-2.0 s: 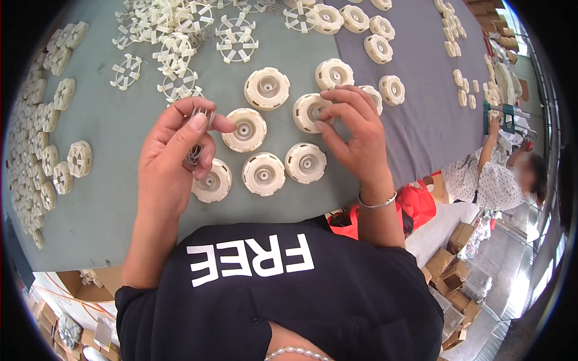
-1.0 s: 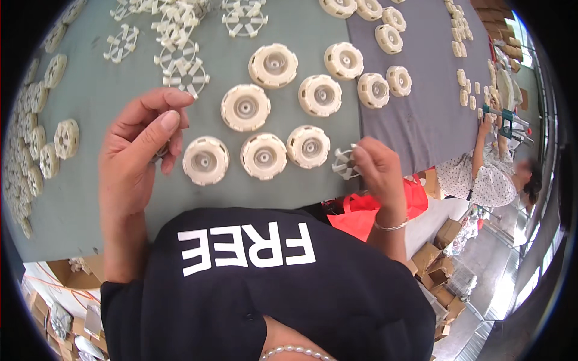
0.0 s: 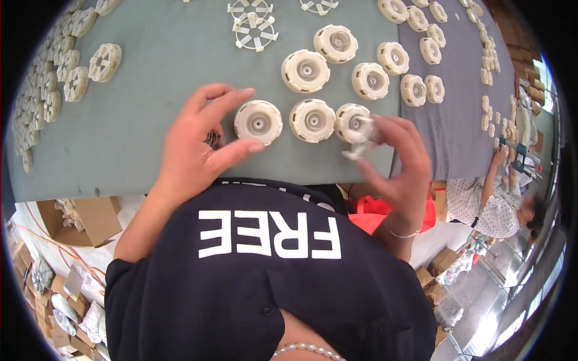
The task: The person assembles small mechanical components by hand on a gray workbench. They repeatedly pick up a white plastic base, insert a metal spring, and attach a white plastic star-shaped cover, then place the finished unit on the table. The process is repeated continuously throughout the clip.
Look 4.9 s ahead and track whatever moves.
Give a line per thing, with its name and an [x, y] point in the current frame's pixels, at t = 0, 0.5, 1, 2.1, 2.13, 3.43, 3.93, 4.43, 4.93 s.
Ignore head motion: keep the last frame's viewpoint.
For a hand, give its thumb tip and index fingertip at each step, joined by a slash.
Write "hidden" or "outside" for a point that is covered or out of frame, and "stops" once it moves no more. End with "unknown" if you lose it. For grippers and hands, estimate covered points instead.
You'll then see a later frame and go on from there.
bunch of metal springs: [213, 139] [218, 139] [156, 117] [243, 143] [242, 143] hidden [247, 142] [231, 139] [244, 142]
round white plastic base: [258, 124] [252, 122] [125, 47] stops
round white plastic base: [312, 120] [312, 120] [312, 120] [293, 127] [293, 127] [175, 32] stops
round white plastic base: [305, 71] [305, 71] [305, 71] [305, 71] [305, 71] [305, 73] [280, 126] [281, 125] [280, 130]
white star-shaped cover: [361, 137] [250, 120] [124, 45] stops
white star-shaped cover: hidden hidden hidden [368, 133] [352, 136] [173, 30] stops
white star-shaped cover: hidden hidden hidden [372, 63] [372, 63] [412, 110] [396, 135] [290, 131] [280, 130]
white star-shaped cover: hidden hidden hidden [373, 66] [373, 66] [410, 114] [392, 138] stops
left hand: [251, 142]/[250, 94] [251, 139]/[248, 97] [204, 102]/[184, 69] [274, 161]/[278, 105] [275, 161]/[278, 105] [300, 99]/[297, 55] [265, 151]/[283, 105] [273, 153]/[264, 100] [276, 148]/[280, 102]
right hand: [357, 159]/[369, 120] [276, 138]/[258, 109] [271, 12]/[275, 3] [361, 156]/[371, 117] [344, 162]/[349, 119] [437, 106]/[428, 101] [388, 151]/[404, 118] [301, 159]/[290, 111] [291, 154]/[288, 112]

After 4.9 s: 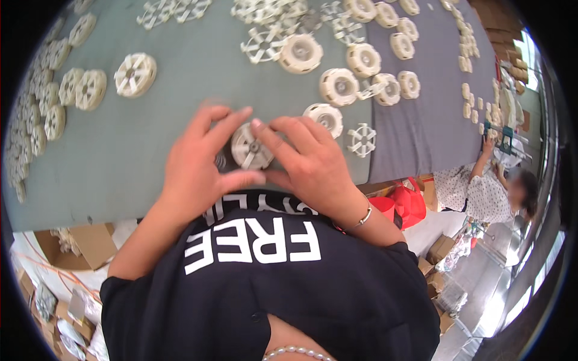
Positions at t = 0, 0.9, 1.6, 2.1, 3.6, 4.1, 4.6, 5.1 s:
bunch of metal springs: [220, 161] [221, 160] [212, 162] hidden [244, 153] [141, 117] [230, 149] [222, 148]
round white plastic base: [322, 122] [260, 140] [257, 139] [238, 132] [112, 80] stops
round white plastic base: [252, 146] [98, 126] stops
round white plastic base: [300, 53] [300, 53] [300, 53] [300, 53] [300, 53] [301, 53] [262, 129] [261, 130]
round white plastic base: [339, 87] [339, 87] [339, 87] [339, 87] [285, 133] [171, 76] [149, 61] [149, 61]
white star-shaped cover: [252, 146] [96, 126] stops
white star-shaped cover: [370, 90] [316, 157] [271, 147] [238, 131] [111, 79] stops
white star-shaped cover: [361, 140] [361, 140] [361, 140] [361, 140] [286, 133] [171, 74] [147, 60] [147, 60]
white star-shaped cover: [264, 44] [264, 44] [264, 44] [264, 44] [264, 44] [264, 44] [251, 42] [322, 108]
left hand: [251, 163]/[251, 118] [247, 163]/[261, 115] [245, 161]/[242, 119] [228, 155]/[227, 106] [271, 150]/[278, 104] [172, 100]/[158, 59] [261, 157]/[261, 108] [255, 153]/[257, 108]
right hand: [267, 167]/[258, 128] [296, 175]/[293, 145] [281, 160]/[272, 123] [316, 156]/[326, 118] [284, 157]/[287, 118] [302, 74]/[306, 44] [259, 56]/[255, 39] [323, 124]/[330, 87]

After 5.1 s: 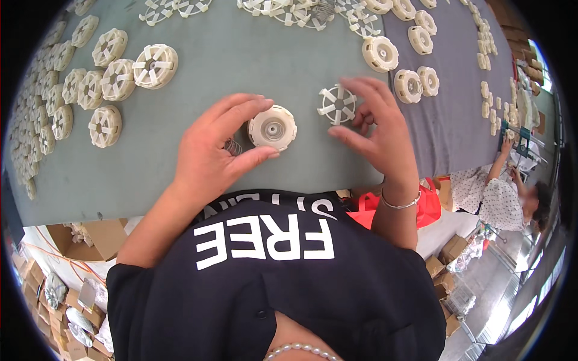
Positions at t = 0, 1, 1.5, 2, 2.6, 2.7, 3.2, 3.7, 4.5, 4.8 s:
bunch of metal springs: [232, 146] [238, 149] [241, 152] [220, 149] [228, 158] [228, 158] [230, 160] [215, 158] [247, 146] [249, 151]
round white plastic base: [272, 128] [268, 131] [179, 82] stops
round white plastic base: [380, 53] [380, 53] [380, 53] [252, 138] [255, 136] [260, 136] [259, 136] [258, 135] [256, 127] [256, 127]
white star-shaped cover: [337, 105] [267, 130] [178, 81] stops
white star-shaped cover: hidden hidden hidden [358, 17] [335, 41] [338, 44] [313, 87] [273, 129] [310, 89] [310, 89]
white star-shaped cover: hidden hidden hidden [350, 6] [335, 39] [338, 38] stops
left hand: [266, 151]/[268, 104] [272, 143]/[262, 96] [272, 150]/[266, 96] [248, 143]/[230, 89] [264, 166]/[252, 110] [265, 167]/[255, 113] [263, 168]/[255, 110] [252, 161]/[237, 111] [237, 139]/[250, 106] [240, 135]/[261, 124]
right hand: [338, 121]/[346, 82] [276, 159]/[258, 108] [362, 84]/[379, 52] [338, 65]/[350, 41] [336, 57]/[348, 43] [338, 60]/[343, 48] [325, 90]/[349, 60] [281, 153]/[279, 99] [266, 155]/[268, 140] [270, 153]/[265, 137]

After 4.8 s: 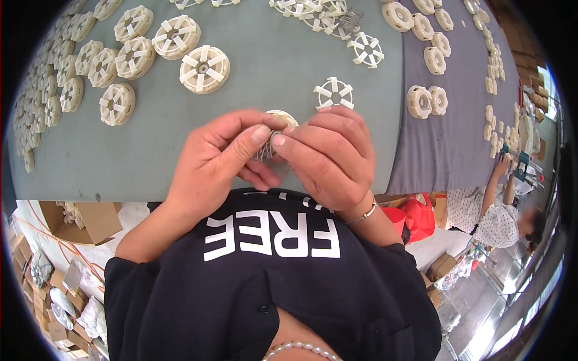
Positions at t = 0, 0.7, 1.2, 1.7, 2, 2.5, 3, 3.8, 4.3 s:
bunch of metal springs: [266, 147] [224, 149] [229, 151] [249, 140] [261, 133] [281, 124] hidden hidden [244, 138]
round white plastic base: [278, 125] [270, 133] [271, 132] [272, 134] [261, 133] [200, 83] stops
round white plastic base: [419, 102] [419, 102] [419, 102] [419, 102] [419, 102] [284, 123] [285, 124] [285, 121] [284, 127]
white star-shaped cover: [334, 95] [334, 95] [334, 95] [272, 134] [260, 132] [199, 81] stops
white star-shaped cover: [366, 50] [366, 50] [366, 50] [366, 50] [366, 50] [366, 50] [356, 92] [286, 119] [285, 126]
left hand: [259, 130]/[279, 122] [259, 155]/[259, 118] [263, 149]/[266, 113] [258, 146]/[260, 107] [257, 154]/[254, 106] [290, 149]/[298, 93] [283, 145]/[290, 103] [271, 128]/[283, 89] [271, 130]/[280, 91]
right hand: [285, 152]/[284, 135] [291, 133]/[280, 121] [329, 118]/[338, 80] [278, 159]/[280, 119] [364, 117]/[385, 93] [328, 103]/[344, 65] [353, 115]/[364, 80] [282, 148]/[298, 112] [277, 152]/[300, 116]

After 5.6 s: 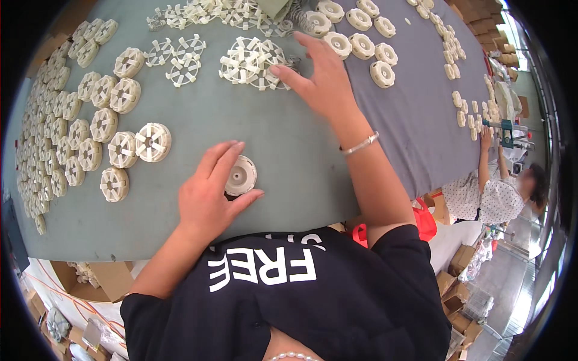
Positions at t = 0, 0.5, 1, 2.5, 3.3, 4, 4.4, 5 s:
round white plastic base: [238, 175] [238, 178] [236, 184] [237, 178] [236, 183] [158, 143] stops
round white plastic base: [362, 46] [362, 46] [362, 46] [362, 46] [362, 46] [310, 74] [254, 156] hidden
round white plastic base: [337, 45] [337, 45] [337, 45] [337, 45] [337, 45] [276, 58] [268, 59] [290, 96]
white star-shaped cover: hidden [300, 121] [292, 123] [294, 122] [234, 184] [156, 143] stops
left hand: [256, 194]/[240, 143] [246, 196]/[238, 152] [220, 162]/[240, 143] [241, 196]/[236, 164] [232, 194]/[227, 158] [233, 180]/[222, 147] [242, 183]/[228, 135] [218, 145]/[251, 130]
right hand: [273, 76]/[290, 44] [302, 135]/[305, 100] [244, 183]/[245, 160] [306, 134]/[310, 101] [255, 197]/[233, 166] [316, 94]/[315, 61] [274, 69]/[279, 45] [247, 175]/[243, 164]

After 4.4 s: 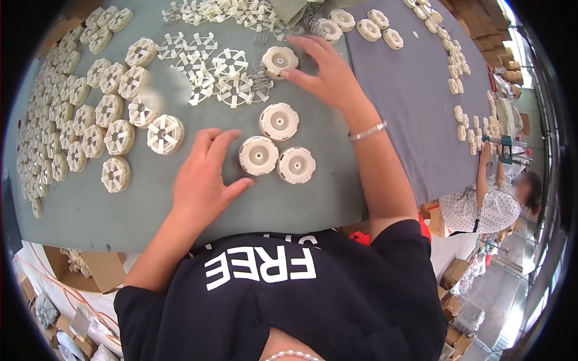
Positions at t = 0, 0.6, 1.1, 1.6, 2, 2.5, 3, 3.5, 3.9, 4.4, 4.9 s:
bunch of metal springs: hidden [240, 166] [248, 182] [255, 183] hidden hidden hidden hidden hidden hidden hidden
round white plastic base: [279, 122] [279, 122] [279, 122] [279, 122] [279, 122] [279, 122] [279, 122] [279, 122] [279, 120] [280, 117] [258, 142]
round white plastic base: [258, 155] hidden hidden hidden [265, 156] [243, 180] [228, 184] [227, 183] [219, 181] [174, 165] [174, 165]
round white plastic base: [280, 61] [300, 98] stops
white star-shaped cover: hidden [235, 91] [235, 91] [235, 91] [235, 91] [268, 43] [242, 131] [225, 184] [218, 182] [172, 165] [172, 165]
white star-shaped cover: hidden hidden hidden hidden hidden [263, 80] [263, 80] [263, 80] [263, 80] [313, 60] [342, 116]
left hand: [245, 181]/[235, 133] [226, 140]/[259, 129] [244, 157]/[258, 132] [240, 156]/[253, 134] [268, 178]/[267, 136] [244, 203]/[247, 164] [230, 210]/[223, 164] [219, 198]/[208, 160] [219, 203]/[206, 156] [284, 136]/[277, 96] [257, 166]/[257, 120]
right hand: [285, 71]/[291, 49] [251, 173]/[249, 162] [250, 180]/[252, 163] [258, 188]/[253, 170] [274, 162]/[273, 154] [282, 50]/[284, 45] [254, 140]/[235, 114] [245, 197]/[214, 175] [253, 154]/[240, 125] [316, 63]/[315, 57] [338, 132]/[344, 103]

